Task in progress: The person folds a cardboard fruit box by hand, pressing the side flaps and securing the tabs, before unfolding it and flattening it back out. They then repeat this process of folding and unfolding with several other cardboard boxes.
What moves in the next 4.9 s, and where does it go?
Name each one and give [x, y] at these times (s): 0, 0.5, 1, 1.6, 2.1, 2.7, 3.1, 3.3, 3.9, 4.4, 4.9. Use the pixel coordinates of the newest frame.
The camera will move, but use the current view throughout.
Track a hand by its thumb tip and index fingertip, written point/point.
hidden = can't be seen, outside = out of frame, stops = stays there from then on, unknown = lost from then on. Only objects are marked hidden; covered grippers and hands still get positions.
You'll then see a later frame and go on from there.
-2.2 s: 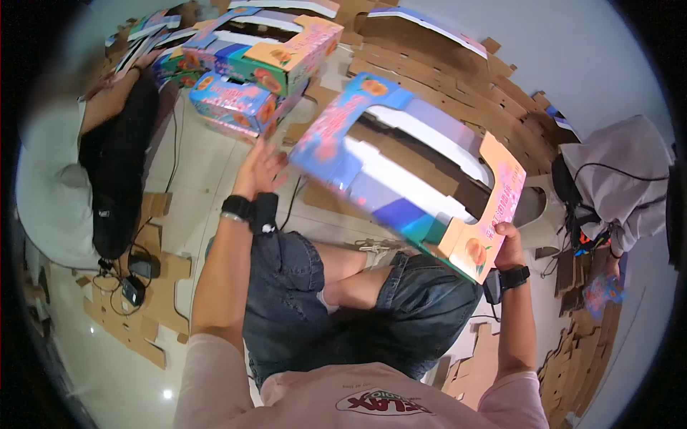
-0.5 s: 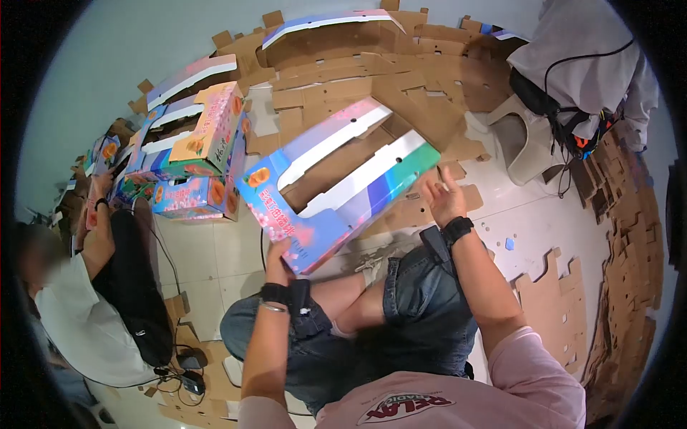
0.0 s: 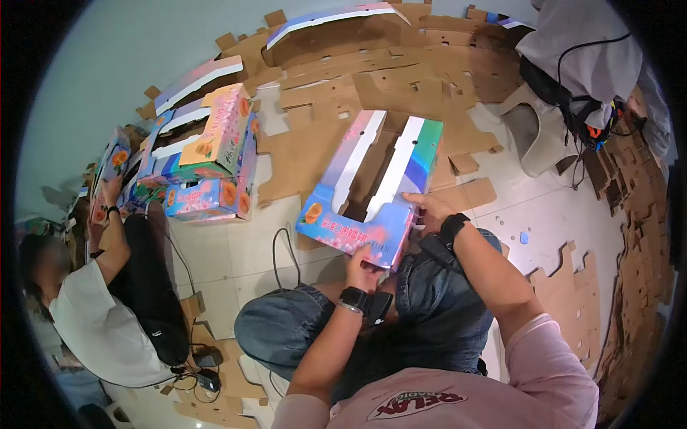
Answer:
colorful cardboard fruit box: [370, 182] [371, 171] [369, 167] [361, 169] [356, 167] [347, 178] [339, 184] [338, 189] [344, 182] [339, 195] [323, 193]
left hand: [365, 245]/[366, 242] [374, 228]/[384, 228] [328, 225]/[296, 220] [410, 206]/[389, 193] [403, 211]/[386, 211] [403, 210]/[386, 213] [400, 218]/[384, 219] [390, 225]/[380, 207] [314, 243]/[323, 241] [330, 248]/[324, 232] [336, 259]/[317, 239]
right hand: [402, 197]/[403, 199] [396, 220]/[396, 208] [408, 218]/[407, 199] [404, 234]/[406, 210] [403, 243]/[400, 206] [401, 243]/[394, 211] [395, 243]/[389, 209] [394, 237]/[389, 213] [419, 208]/[406, 203] [409, 207]/[424, 177] [311, 247]/[311, 215]

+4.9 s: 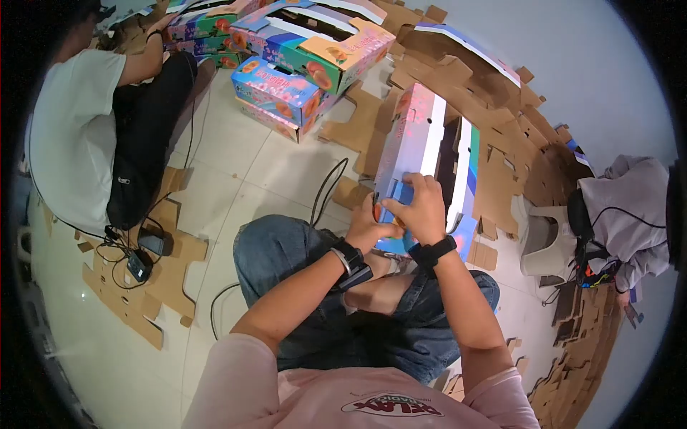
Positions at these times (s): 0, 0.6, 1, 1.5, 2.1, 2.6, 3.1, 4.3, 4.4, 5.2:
colorful cardboard fruit box: [432, 172] [425, 164] [428, 165] [416, 169] [407, 180] [429, 195] stops
left hand: [400, 229]/[387, 202] [395, 240]/[372, 195] [398, 242]/[372, 193] [397, 217]/[385, 195] [389, 219]/[374, 204] [398, 227]/[386, 204] [395, 227]/[388, 203] [398, 226]/[386, 203] [399, 226]/[388, 203] [396, 226]/[391, 203]
right hand: [390, 204]/[409, 180] [386, 207]/[403, 195] [387, 208]/[404, 196] [395, 209]/[404, 198] [376, 220]/[391, 214] [422, 274]/[412, 282] [456, 300]/[460, 292] outside outside [513, 254]/[515, 249]

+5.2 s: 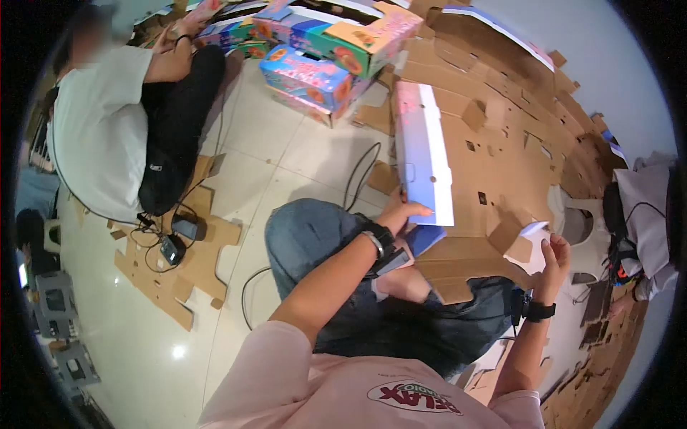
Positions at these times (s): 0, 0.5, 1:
colorful cardboard fruit box: [464, 177] [486, 178] [536, 148]
left hand: [428, 209]/[424, 185] [432, 210]/[425, 182] [511, 157]/[502, 147]
right hand: [547, 242]/[550, 238] [518, 282]/[532, 274] [548, 290]/[559, 282]

